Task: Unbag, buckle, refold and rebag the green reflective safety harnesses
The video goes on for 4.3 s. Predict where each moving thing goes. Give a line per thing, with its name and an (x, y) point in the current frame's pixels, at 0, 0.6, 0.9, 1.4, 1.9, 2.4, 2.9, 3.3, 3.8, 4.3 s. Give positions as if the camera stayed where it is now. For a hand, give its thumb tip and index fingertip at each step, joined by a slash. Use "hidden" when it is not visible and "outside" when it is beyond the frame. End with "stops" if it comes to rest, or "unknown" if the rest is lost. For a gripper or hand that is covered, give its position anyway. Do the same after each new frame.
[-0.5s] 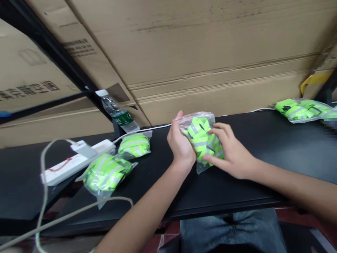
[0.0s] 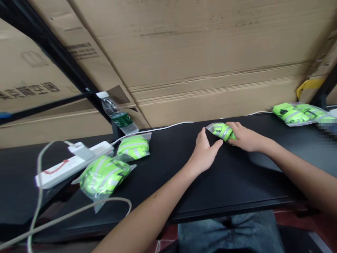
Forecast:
green reflective harness sealed in a clear bag: (222, 131) (298, 85) (289, 103) stops
green reflective safety harness: (133, 148) (133, 148) (133, 148) (136, 150) (183, 136) (199, 137) (219, 128) (216, 130) (209, 133) (209, 135)
clear plastic zip bag: (134, 146) (134, 146) (134, 146) (137, 148) (183, 139) (200, 139) (217, 129) (216, 131) stops
left hand: (221, 139)/(207, 127) (203, 129)/(203, 132) (182, 122)/(180, 128) (158, 136)/(151, 135) (198, 142)/(204, 135) (193, 134)/(190, 136) (212, 138)/(207, 131) (216, 139)/(217, 142) (218, 143)/(215, 150) (209, 136)/(201, 124)
right hand: (229, 140)/(225, 125) (287, 98)/(301, 86) (284, 104)/(294, 100) (247, 113)/(250, 103) (218, 155)/(210, 137) (213, 154)/(211, 141) (219, 141)/(219, 143) (217, 142)/(220, 144) (226, 122)/(231, 125) (226, 124)/(225, 127)

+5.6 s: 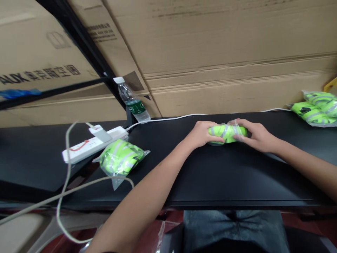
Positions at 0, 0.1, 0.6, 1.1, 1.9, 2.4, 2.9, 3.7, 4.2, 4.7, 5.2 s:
green reflective safety harness: (227, 133) (229, 135) (229, 132) (239, 122) (259, 116) (255, 112) (246, 124) (240, 128) (231, 134) (226, 132) (226, 132)
clear plastic zip bag: (225, 133) (226, 135) (227, 132) (233, 122) (224, 120) (202, 120) (191, 122) (174, 125) stops
left hand: (225, 143)/(221, 132) (227, 143)/(223, 131) (230, 138)/(220, 117) (219, 122)/(213, 128) (208, 120)/(201, 125) (190, 121)/(185, 125) unknown
right hand: (236, 139)/(230, 126) (239, 140)/(231, 128) (234, 137)/(232, 127) (247, 122)/(246, 115) (265, 111)/(263, 107) (262, 107)/(257, 107) (251, 119)/(250, 118) (244, 123)/(244, 123) (234, 132)/(233, 125) (235, 142)/(230, 140) (231, 138)/(227, 137)

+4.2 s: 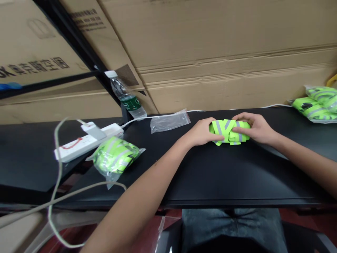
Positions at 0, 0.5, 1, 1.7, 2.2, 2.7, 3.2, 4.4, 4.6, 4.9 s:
green reflective safety harness: (230, 131) (225, 130) (225, 129) (226, 128) (226, 128) (225, 123) (227, 129) (227, 134) (227, 131) (228, 129)
left hand: (224, 138)/(219, 126) (223, 139)/(220, 129) (223, 130)/(224, 120) (221, 131)/(211, 112) (227, 137)/(218, 130) (216, 132)/(218, 124) (223, 138)/(219, 126) (217, 157)/(216, 138) (217, 147)/(218, 137) (227, 150)/(222, 140)
right hand: (233, 129)/(232, 122) (234, 140)/(229, 137) (229, 136)/(226, 135) (234, 145)/(230, 119) (235, 128)/(233, 128) (233, 129)/(228, 123) (233, 134)/(230, 125) (232, 155)/(228, 139) (234, 147)/(230, 138) (234, 153)/(228, 140)

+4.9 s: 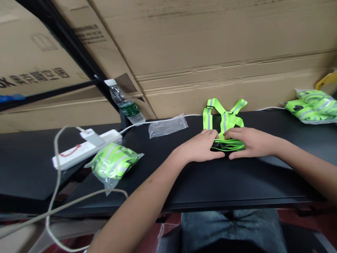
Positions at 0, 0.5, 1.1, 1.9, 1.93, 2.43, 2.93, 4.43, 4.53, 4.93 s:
green reflective safety harness: (224, 132) (226, 142) (223, 139) (225, 144) (225, 144) (228, 144) (231, 148) (232, 147) (233, 147) (235, 146)
left hand: (223, 152)/(218, 143) (224, 161)/(219, 154) (205, 121)/(212, 138) (211, 169)/(203, 155) (212, 170)/(203, 155) (219, 170)/(203, 159) (228, 177)/(212, 162) (225, 132)/(222, 126) (225, 132)/(221, 124) (229, 124)/(227, 120)
right hand: (230, 155)/(225, 143) (239, 169)/(225, 148) (234, 156)/(221, 140) (249, 149)/(231, 147) (250, 159)/(233, 155) (269, 174)/(256, 151) (288, 162)/(280, 156) (233, 122)/(240, 123) (235, 120)/(241, 122) (243, 120)/(247, 117)

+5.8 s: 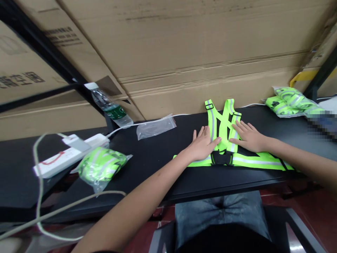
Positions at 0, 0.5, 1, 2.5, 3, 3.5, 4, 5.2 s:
green reflective safety harness: (224, 140) (201, 142) (198, 144) (195, 142) (198, 143) (200, 143) (202, 141) (198, 148)
left hand: (222, 136)/(211, 125) (198, 137)/(188, 146) (193, 139)/(181, 150) (187, 126)/(184, 122) (194, 134)/(190, 126) (203, 139)/(201, 128) (201, 138)/(205, 134) (203, 138)/(208, 134)
right hand: (231, 139)/(233, 124) (206, 142)/(206, 127) (199, 157)/(196, 154) (195, 150)/(191, 138) (201, 144)/(198, 136) (206, 146)/(205, 124) (203, 126)/(209, 119) (203, 142)/(201, 134)

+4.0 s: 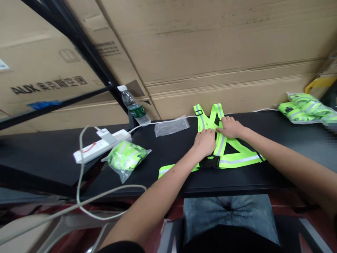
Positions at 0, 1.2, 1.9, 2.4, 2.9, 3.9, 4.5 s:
green reflective safety harness: (212, 141) (211, 146) (212, 147) (212, 149) (213, 149) (216, 150) (217, 147)
left hand: (212, 138)/(216, 135) (216, 138)/(220, 134) (210, 176)/(213, 162) (210, 179)/(212, 169) (208, 177)/(211, 169) (171, 155)/(174, 151) (218, 173)/(218, 165)
right hand: (214, 127)/(220, 122) (217, 140)/(214, 133) (214, 175)/(212, 167) (232, 173)/(229, 170) (238, 175)/(235, 165) unknown

